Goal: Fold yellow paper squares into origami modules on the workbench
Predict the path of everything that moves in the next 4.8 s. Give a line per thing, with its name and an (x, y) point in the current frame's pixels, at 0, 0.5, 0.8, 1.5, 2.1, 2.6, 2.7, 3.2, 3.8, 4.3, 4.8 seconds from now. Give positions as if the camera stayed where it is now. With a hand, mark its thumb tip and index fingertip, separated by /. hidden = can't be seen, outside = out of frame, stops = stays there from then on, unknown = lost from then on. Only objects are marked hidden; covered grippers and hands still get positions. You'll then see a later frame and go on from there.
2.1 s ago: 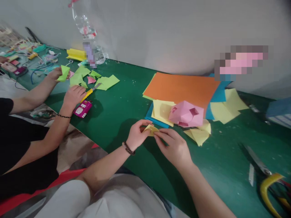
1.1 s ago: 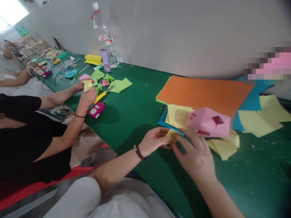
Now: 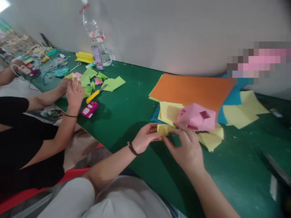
folded yellow origami paper: (165, 130) (162, 131) (160, 125) (164, 126) (161, 129) (164, 130) (164, 130) (164, 130) (160, 132) stops
left hand: (166, 133)/(161, 126) (167, 133)/(161, 127) (162, 128)/(156, 125) (163, 130)/(156, 124) (160, 132)/(158, 130) (159, 132)/(162, 127) (159, 132)/(162, 127) (157, 133)/(162, 128) (157, 128)/(151, 126) (156, 128)/(158, 126) (157, 128)/(157, 124)
right hand: (166, 135)/(170, 131) (166, 132)/(169, 127) (168, 128)/(168, 124) (175, 125)/(171, 121) (169, 130)/(162, 123) (172, 127)/(168, 123) (172, 128)/(167, 124) (172, 128)/(166, 124) (168, 132)/(167, 121) (168, 129)/(169, 121) (165, 132)/(164, 124)

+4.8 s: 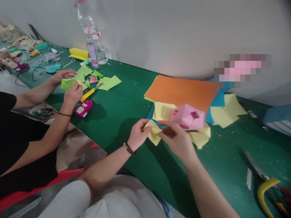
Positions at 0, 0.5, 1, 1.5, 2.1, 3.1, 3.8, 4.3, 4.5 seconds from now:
folded yellow origami paper: (154, 131) (156, 133) (154, 132) (157, 127) (159, 126) (161, 126) (157, 128) stops
left hand: (152, 127)/(152, 124) (155, 132)/(155, 125) (152, 126)/(150, 125) (150, 122)/(145, 121) (149, 124)/(152, 120) (155, 128)/(155, 121) (154, 126)/(155, 122) (155, 129)/(157, 123) (156, 129)/(158, 124)
right hand: (159, 131)/(158, 123) (161, 127)/(161, 127) (162, 129)/(161, 124) (167, 125)/(169, 122) (169, 123)/(172, 120) (172, 124)/(174, 121) (168, 128)/(165, 128) (164, 130)/(161, 127) (164, 130)/(161, 127)

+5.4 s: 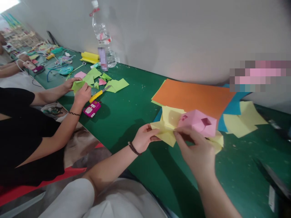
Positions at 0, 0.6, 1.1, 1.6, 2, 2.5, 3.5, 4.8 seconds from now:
folded yellow origami paper: (165, 132) (164, 136) (165, 139) (162, 138) (162, 139) (161, 137) (167, 132) (167, 137)
left hand: (161, 129)/(159, 126) (166, 133)/(160, 130) (167, 136)/(164, 132) (167, 134)/(164, 133) (167, 134)/(164, 134) (165, 133)/(163, 133) (157, 128)/(160, 127) (165, 133)/(165, 132)
right hand: (176, 132)/(175, 132) (173, 133)/(171, 132) (171, 133)/(171, 129) (169, 134)/(169, 134) (169, 135)/(170, 134) (170, 134)/(173, 132) (181, 133)/(184, 126) (176, 133)/(175, 132)

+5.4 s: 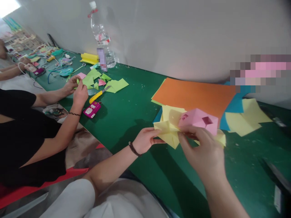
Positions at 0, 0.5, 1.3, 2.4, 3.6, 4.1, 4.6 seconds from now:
folded yellow origami paper: (167, 133) (168, 135) (166, 134) (168, 140) (166, 137) (165, 135) (163, 132)
left hand: (163, 130)/(165, 129) (164, 129)/(163, 133) (162, 130)/(160, 132) (162, 135)/(162, 137) (160, 133)/(159, 135) (161, 130)/(160, 131) (162, 129)/(158, 127)
right hand: (182, 132)/(182, 132) (179, 132)/(180, 133) (177, 132)/(177, 131) (170, 134)/(170, 133) (173, 133)/(175, 131) (176, 133)/(176, 132) (177, 134)/(175, 134)

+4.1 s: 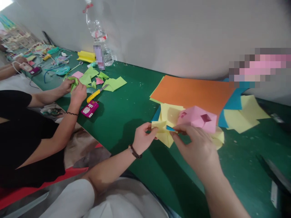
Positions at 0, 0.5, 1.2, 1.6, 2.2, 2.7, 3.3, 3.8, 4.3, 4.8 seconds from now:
folded yellow origami paper: (163, 133) (162, 130) (162, 130) (168, 132) (165, 130) (164, 130) (163, 133) (163, 135) (167, 141) (164, 140)
left hand: (160, 128)/(158, 129) (161, 127)/(156, 126) (161, 129)/(156, 127) (160, 128)/(157, 126) (160, 129)/(161, 124) (162, 131)/(161, 126) (164, 131)/(161, 127) (164, 134)/(166, 131) (162, 136)/(164, 141) (164, 133)/(162, 139)
right hand: (174, 131)/(175, 130) (176, 133)/(174, 132) (176, 134)/(173, 133) (181, 131)/(184, 132) (174, 131)/(177, 135) (175, 131)/(178, 134) (170, 133)/(171, 131) (168, 136)/(165, 132) (169, 134)/(171, 126) (170, 134)/(170, 127)

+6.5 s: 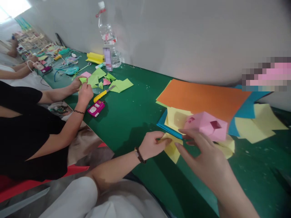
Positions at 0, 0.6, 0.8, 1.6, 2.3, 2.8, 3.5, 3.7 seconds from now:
left hand: (172, 139)/(160, 145) (173, 144)/(172, 146) (173, 144)/(171, 145) (173, 143)/(169, 145) (173, 142)/(172, 142) (171, 142)/(172, 140) stops
right hand: (177, 141)/(178, 132) (179, 143)/(177, 141) (180, 142)/(178, 141) (179, 141)/(178, 139) (179, 142)/(177, 141) (180, 143)/(176, 142) (173, 143)/(175, 144) (173, 141)/(177, 142)

